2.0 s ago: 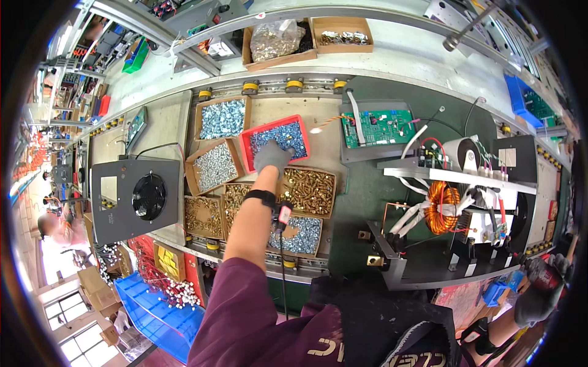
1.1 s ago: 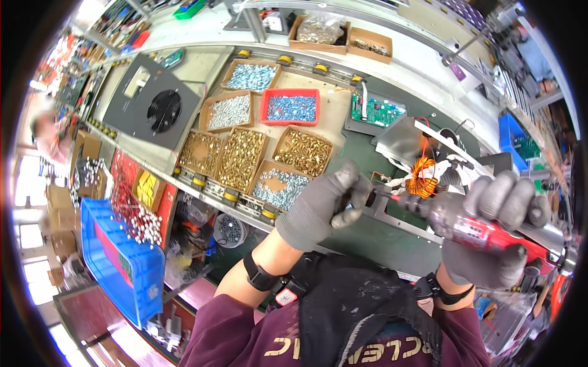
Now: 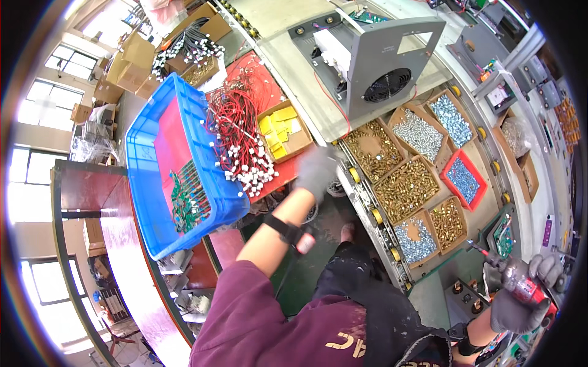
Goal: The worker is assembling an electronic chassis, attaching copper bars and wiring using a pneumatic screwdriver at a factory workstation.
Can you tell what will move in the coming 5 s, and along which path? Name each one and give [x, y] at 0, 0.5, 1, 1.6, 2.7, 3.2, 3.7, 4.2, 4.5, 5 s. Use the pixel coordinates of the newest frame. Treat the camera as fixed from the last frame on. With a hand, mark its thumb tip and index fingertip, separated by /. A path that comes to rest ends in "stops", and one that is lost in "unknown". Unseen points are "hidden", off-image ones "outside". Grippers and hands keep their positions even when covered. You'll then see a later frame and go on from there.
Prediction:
red pneumatic screwdriver: [522, 284] [533, 295] hidden hidden [520, 352] hidden hidden hidden [507, 363] [506, 362]
small yellow insulating plate: hidden hidden [508, 308] [494, 325] [490, 331] [499, 335] stops
left hand: [343, 153]/[334, 157] [269, 139]/[262, 141] [514, 315]/[516, 304] [494, 334]/[499, 325] [490, 339]/[497, 327] [507, 337]/[506, 335] [511, 335]/[502, 340] [515, 323]/[498, 337] [514, 326]/[499, 335] [470, 358]/[469, 352]

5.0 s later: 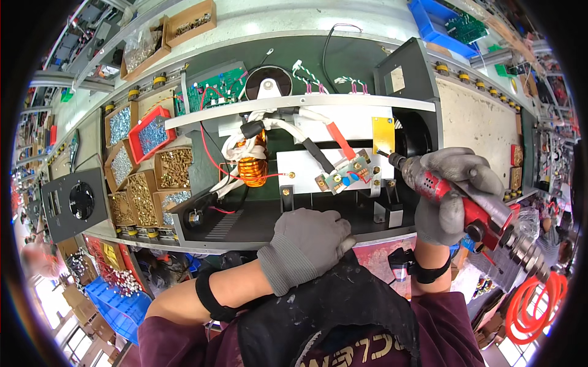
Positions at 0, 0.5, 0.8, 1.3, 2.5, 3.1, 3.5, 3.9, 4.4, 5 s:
red pneumatic screwdriver: [450, 195] [447, 158] [455, 157] [498, 205] [460, 162] [470, 139] [468, 134] [480, 127] [491, 111] [510, 196]
left hand: [351, 242]/[341, 235] [346, 193]/[366, 186] [359, 137]/[364, 142] [377, 127]/[376, 162] [139, 174]/[138, 168] [164, 141]/[161, 142] [140, 146]/[141, 142] [101, 139]/[105, 133] [260, 106]/[276, 86] [354, 109]/[358, 140]
right hand: [444, 203]/[478, 166] [434, 139]/[452, 118] [434, 141]/[448, 112] [524, 242]/[546, 182] [462, 162]/[470, 134] [471, 127]/[491, 104] [462, 131]/[479, 106] [450, 120]/[471, 96] [436, 90]/[445, 74] [534, 223]/[542, 146]

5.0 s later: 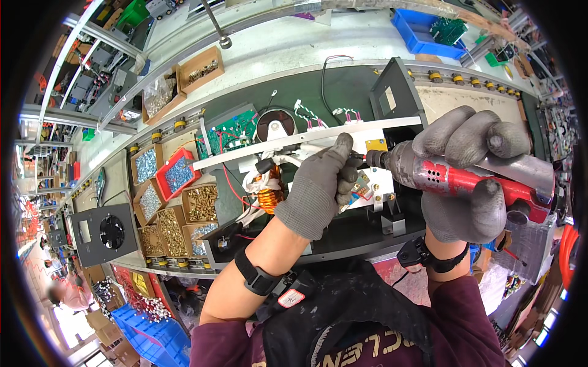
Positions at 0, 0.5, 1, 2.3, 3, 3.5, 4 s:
red pneumatic screwdriver: [459, 179] [436, 136] [416, 112] [428, 264] [404, 302] [404, 302] hidden
chassis with orange coil and wiring: [317, 179] [317, 179] [317, 179] [317, 195] [355, 203] [357, 194] [304, 210]
dark green work pallet: [299, 161] [299, 161] [299, 161] [299, 161] [299, 161] [329, 177] [271, 195]
left hand: [345, 136]/[354, 162] [329, 142]/[353, 169] [337, 154]/[354, 171] [263, 270]/[258, 256] [281, 216]/[276, 206] [308, 268]/[313, 250] [233, 255]/[248, 255]
right hand: [489, 196]/[487, 125] [424, 127]/[432, 91] [407, 105]/[418, 77] [421, 261]/[435, 254] [352, 220]/[359, 209] [330, 255]/[329, 251] [236, 286]/[225, 278]

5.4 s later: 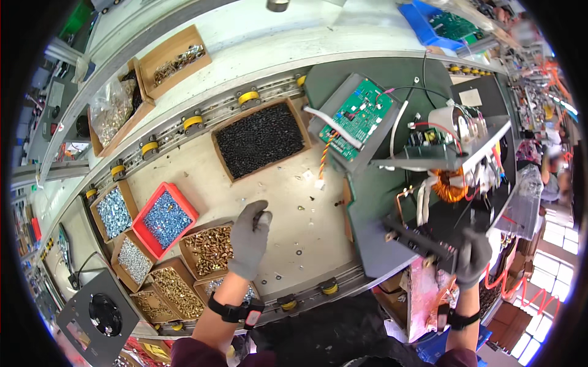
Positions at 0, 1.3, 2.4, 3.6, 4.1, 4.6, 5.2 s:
chassis with orange coil and wiring: [455, 179] [504, 126] stops
dark green work pallet: [413, 165] [485, 132] stops
gray chassis with fan and bare heatsink: [96, 319] [96, 319] [96, 319] [77, 319] [83, 306] [125, 298] [239, 258]
beige work pallet: [95, 336] [95, 336] [87, 322] [79, 320] [75, 316] [102, 318] [155, 331]
left hand: [268, 217]/[266, 207] [255, 327]/[247, 320] [150, 322]/[149, 324] [108, 335]/[108, 333] [127, 314]/[128, 315] [194, 317]/[194, 314] [140, 298]/[131, 291]
right hand: [466, 243]/[470, 233] [384, 178]/[382, 169] [370, 218]/[370, 203] [358, 232]/[350, 219] [349, 245]/[344, 233] [264, 301]/[256, 287] [318, 332]/[325, 321]

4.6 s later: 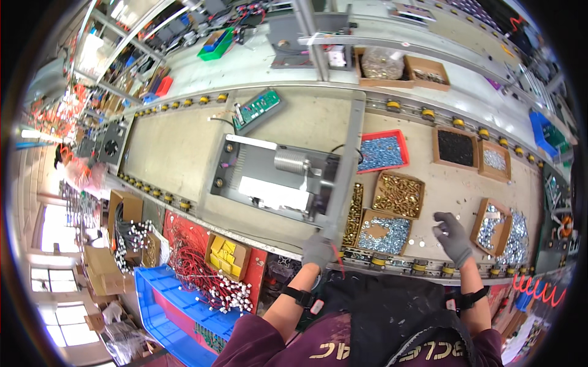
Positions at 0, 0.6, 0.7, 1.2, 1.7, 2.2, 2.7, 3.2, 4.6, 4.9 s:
gray chassis with fan and bare heatsink: [285, 179] [418, 206] [438, 206] [444, 228] [460, 227] [407, 179] [422, 185] [437, 189] [485, 218] [480, 215]
beige work pallet: [280, 161] [393, 178] [405, 179] [425, 176] [442, 179] [437, 198] stops
thin red-handled brush: hidden hidden hidden hidden hidden hidden [544, 299] [536, 309] [476, 236] [526, 307]
left hand: [327, 241]/[324, 241] [287, 194]/[275, 186] [309, 185]/[302, 182] [338, 181]/[326, 174] [337, 206]/[324, 203] [358, 183]/[355, 168] [339, 206]/[325, 189] [352, 212]/[341, 204] [417, 242]/[399, 230] [397, 246]/[402, 231]
right hand: [436, 230]/[437, 217] [471, 253]/[476, 246] [483, 256]/[484, 253] [500, 220]/[497, 213] [524, 179]/[516, 172] [528, 313]/[527, 310] [544, 301]/[551, 300] [542, 296]/[539, 293] [467, 223]/[465, 213] [531, 305]/[526, 295]

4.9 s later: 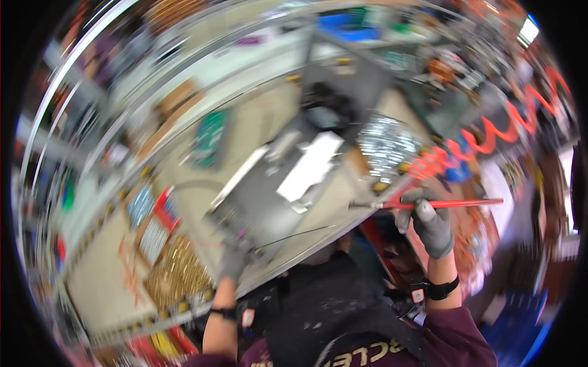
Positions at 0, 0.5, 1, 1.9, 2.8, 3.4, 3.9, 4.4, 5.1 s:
gray chassis with fan and bare heatsink: [289, 170] [295, 169] [295, 169] [295, 169] [295, 169] [300, 181] [278, 186] stops
thin red-handled brush: [427, 204] [496, 162] [484, 146] [485, 141] hidden hidden hidden hidden hidden
bent copper bar: hidden hidden hidden [477, 215] [333, 220] [166, 239] [182, 227] [195, 205] [215, 206]
left hand: [251, 254]/[246, 239] [207, 251]/[202, 244] [225, 272]/[216, 265] [202, 221]/[194, 204] [328, 237]/[325, 223] [171, 239]/[165, 238] [190, 230]/[187, 226] [199, 207]/[203, 211] [213, 209]/[215, 210]
right hand: [423, 203]/[404, 198] [506, 164]/[508, 157] [484, 149]/[482, 144] [476, 222]/[475, 222] [373, 192]/[357, 203] [360, 173]/[354, 164] [291, 228]/[288, 220] [221, 214]/[222, 214] [231, 223]/[233, 226]

